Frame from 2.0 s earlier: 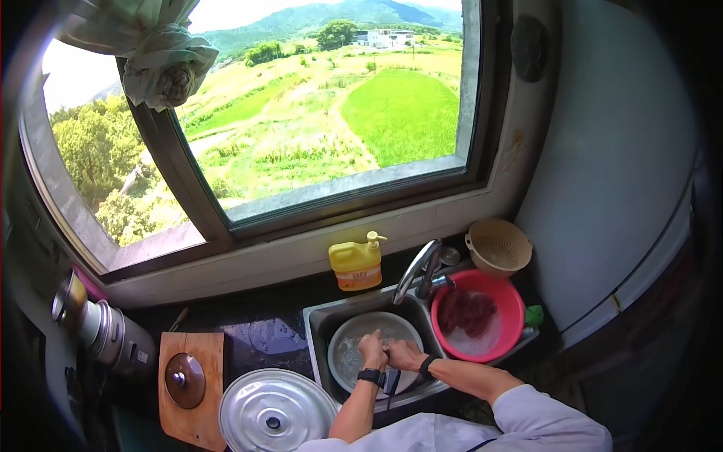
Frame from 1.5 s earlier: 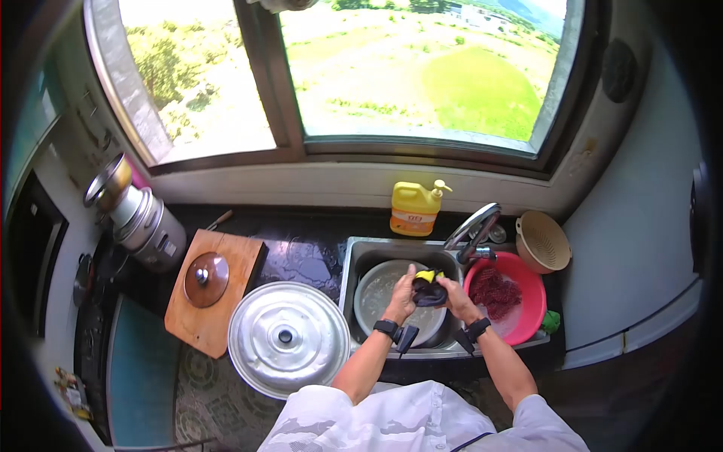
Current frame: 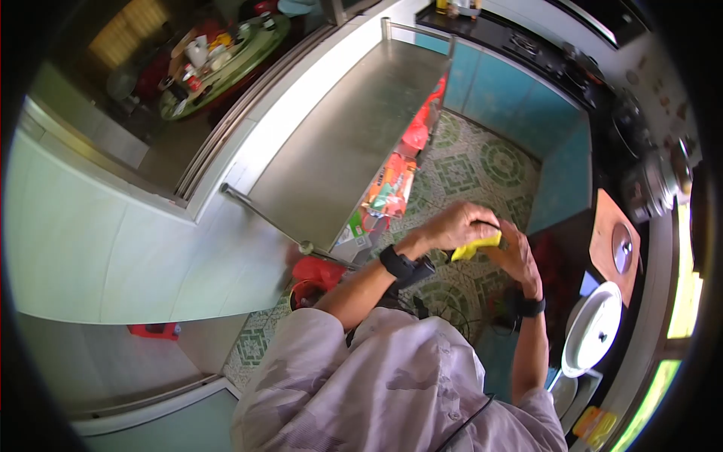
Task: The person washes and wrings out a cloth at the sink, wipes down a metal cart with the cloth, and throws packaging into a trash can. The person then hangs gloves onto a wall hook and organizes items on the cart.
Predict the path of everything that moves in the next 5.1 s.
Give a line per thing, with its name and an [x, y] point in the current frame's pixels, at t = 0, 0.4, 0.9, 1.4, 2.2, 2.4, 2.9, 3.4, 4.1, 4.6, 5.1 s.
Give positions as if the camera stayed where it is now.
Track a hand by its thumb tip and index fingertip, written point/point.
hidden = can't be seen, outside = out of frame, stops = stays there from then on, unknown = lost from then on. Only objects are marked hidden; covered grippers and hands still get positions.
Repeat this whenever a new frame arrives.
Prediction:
yellow and dark gray cloth: [477, 242] [336, 99] [319, 168] [350, 93] [304, 134] [289, 85] [252, 146] [247, 141] [325, 91] [325, 157] [318, 129]
left hand: [494, 233]/[496, 226] [316, 93]/[316, 81] [270, 227]/[269, 227] [211, 122]/[225, 113] [302, 244]/[304, 246] [303, 244]/[307, 244] [302, 245]/[306, 243] [303, 244]/[306, 244] [292, 226]/[282, 226] [325, 164]/[327, 170] [283, 160]/[296, 159]
right hand: [487, 248]/[493, 225] [353, 106]/[368, 86] [313, 193]/[301, 174] [349, 92]/[350, 86] [305, 123]/[298, 122] [291, 84]/[288, 78] [263, 137]/[248, 132] [251, 138]/[236, 130] [331, 75]/[319, 81] [325, 151]/[316, 152] [344, 111]/[329, 110]

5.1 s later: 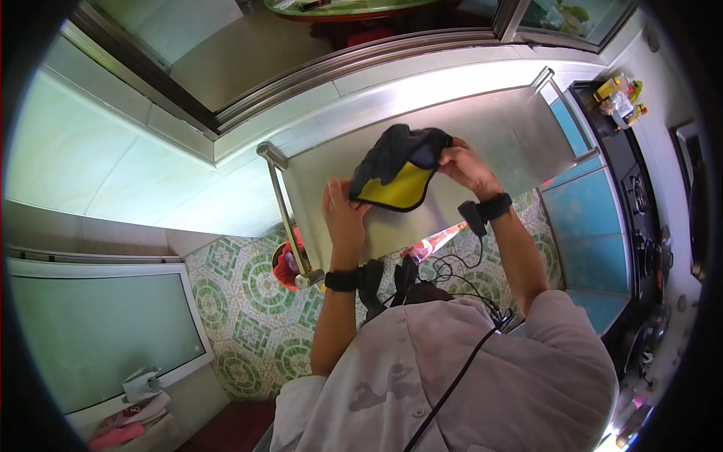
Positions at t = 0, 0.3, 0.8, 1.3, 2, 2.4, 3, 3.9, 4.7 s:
yellow and dark gray cloth: [398, 167] [403, 164] [350, 157] [323, 211] [346, 240] [522, 159] [523, 148] [521, 167] [448, 183]
left hand: [335, 184]/[350, 188] [359, 261]/[367, 270] [320, 277]/[310, 271] [320, 276]/[310, 271] [320, 271]/[312, 269] [313, 274]/[308, 270] [303, 274]/[301, 270] [301, 271]/[295, 271] [309, 267]/[300, 268]
right hand: [440, 162]/[427, 146] [402, 170]/[411, 147] [311, 178]/[304, 169] [307, 250]/[294, 249] [350, 256]/[341, 244] [500, 156]/[500, 155] [501, 137]/[500, 135] [531, 173]/[529, 166] [458, 200]/[456, 189]

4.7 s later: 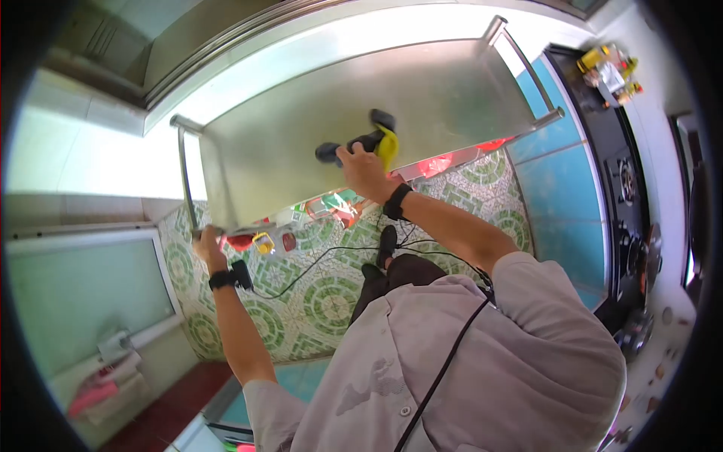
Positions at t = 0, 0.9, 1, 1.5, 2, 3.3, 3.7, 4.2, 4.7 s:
yellow and dark gray cloth: [365, 142] [429, 80] stops
empty orange rice bag: [337, 207] [337, 207] [337, 207] [340, 194] [341, 248] [243, 303] [237, 291] [227, 281] [225, 278]
left hand: [210, 225]/[206, 226] [355, 235]/[350, 237] [352, 227]/[350, 230] [341, 217]/[340, 217] [334, 284]/[329, 275] [286, 346]/[279, 341] [282, 346]/[270, 342] stops
right hand: [358, 159]/[356, 147] [465, 244]/[466, 241] [470, 241]/[472, 237] [471, 235]/[474, 233] [403, 199]/[408, 210] [264, 250]/[246, 235] [271, 233]/[253, 216] [269, 238]/[248, 228] [269, 231]/[249, 220]

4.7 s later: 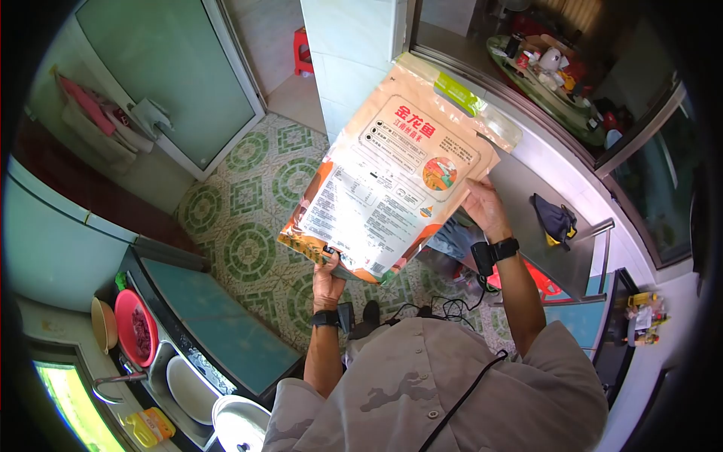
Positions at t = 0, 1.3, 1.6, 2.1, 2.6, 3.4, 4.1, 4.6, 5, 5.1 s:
empty orange rice bag: [395, 172] [312, 216] [317, 200] [335, 185] [346, 199] [330, 205] [330, 215] [338, 238] [337, 254] [335, 254]
left hand: [336, 259]/[330, 248] [275, 236]/[277, 220] [270, 229]/[273, 214] [281, 222]/[280, 203] [304, 232]/[293, 216] [301, 231]/[302, 218] [293, 244]/[303, 225] [307, 266]/[307, 250] [313, 278]/[309, 263] [315, 278]/[310, 263]
right hand: [470, 182]/[465, 165] [395, 175]/[402, 158] [393, 183]/[386, 163] [400, 168]/[395, 145] [387, 160]/[383, 142] [375, 208]/[381, 197] [376, 206]/[390, 178] [375, 236]/[384, 214] [367, 261]/[368, 235] [366, 260]/[371, 231]

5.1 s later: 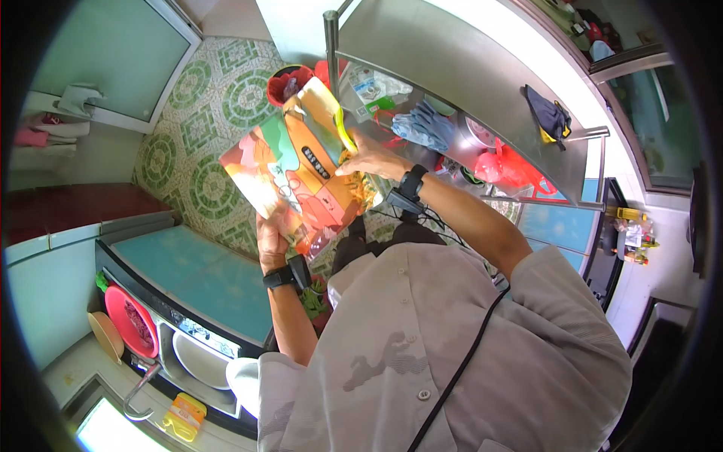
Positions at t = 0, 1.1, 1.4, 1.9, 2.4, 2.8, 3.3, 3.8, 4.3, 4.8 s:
empty orange rice bag: [300, 172] [307, 176] [313, 175] [347, 180] [355, 221] [356, 216] [334, 190] [261, 142] [206, 95] [212, 70]
left hand: [283, 206]/[275, 189] [308, 198]/[304, 191] [281, 195]/[291, 178] [272, 200]/[280, 160] [316, 216]/[319, 206] [311, 210]/[317, 205] [295, 214]/[283, 194] [227, 146]/[226, 132] [186, 107]/[191, 104] [211, 95]/[206, 74]
right hand: [339, 172]/[339, 136] [324, 166]/[319, 137] [341, 156]/[330, 121] [362, 153]/[331, 127] [383, 211]/[360, 184] [394, 202]/[385, 181] [363, 170]/[350, 147] [273, 139]/[268, 134] [230, 82]/[227, 66] [209, 65]/[212, 65]

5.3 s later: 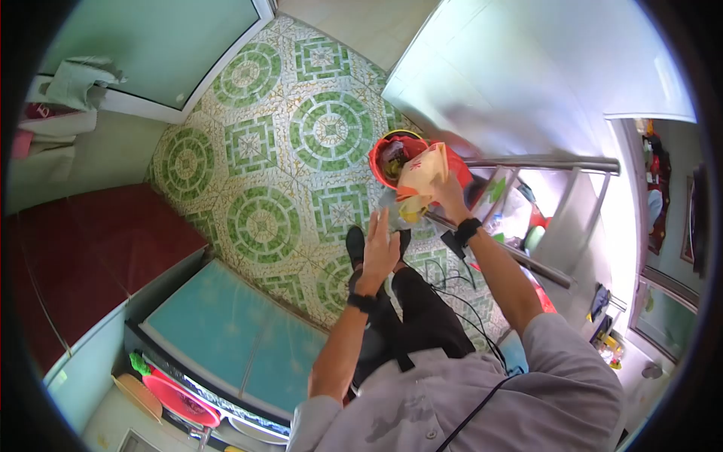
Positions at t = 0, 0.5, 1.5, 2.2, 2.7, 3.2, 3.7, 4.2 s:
empty orange rice bag: [421, 176] [397, 154] [399, 164] stops
pair of blue rubber gloves with patterned cuffs: [514, 264] [514, 264] [514, 264] [514, 264] [513, 264] [520, 320] [461, 377] [460, 396]
left hand: [395, 236]/[386, 212] [344, 270]/[341, 263] [363, 293]/[364, 288] [446, 342]/[447, 338] [452, 357]/[452, 355] [493, 349]/[493, 344] [461, 385]/[454, 371] [481, 406]/[476, 398]
right hand: [431, 183]/[431, 180] [398, 168]/[399, 157] [380, 223]/[381, 224] [514, 313]/[518, 308] [520, 274]/[518, 272] [530, 324]/[525, 314] [483, 354]/[480, 353] [465, 390]/[461, 381]

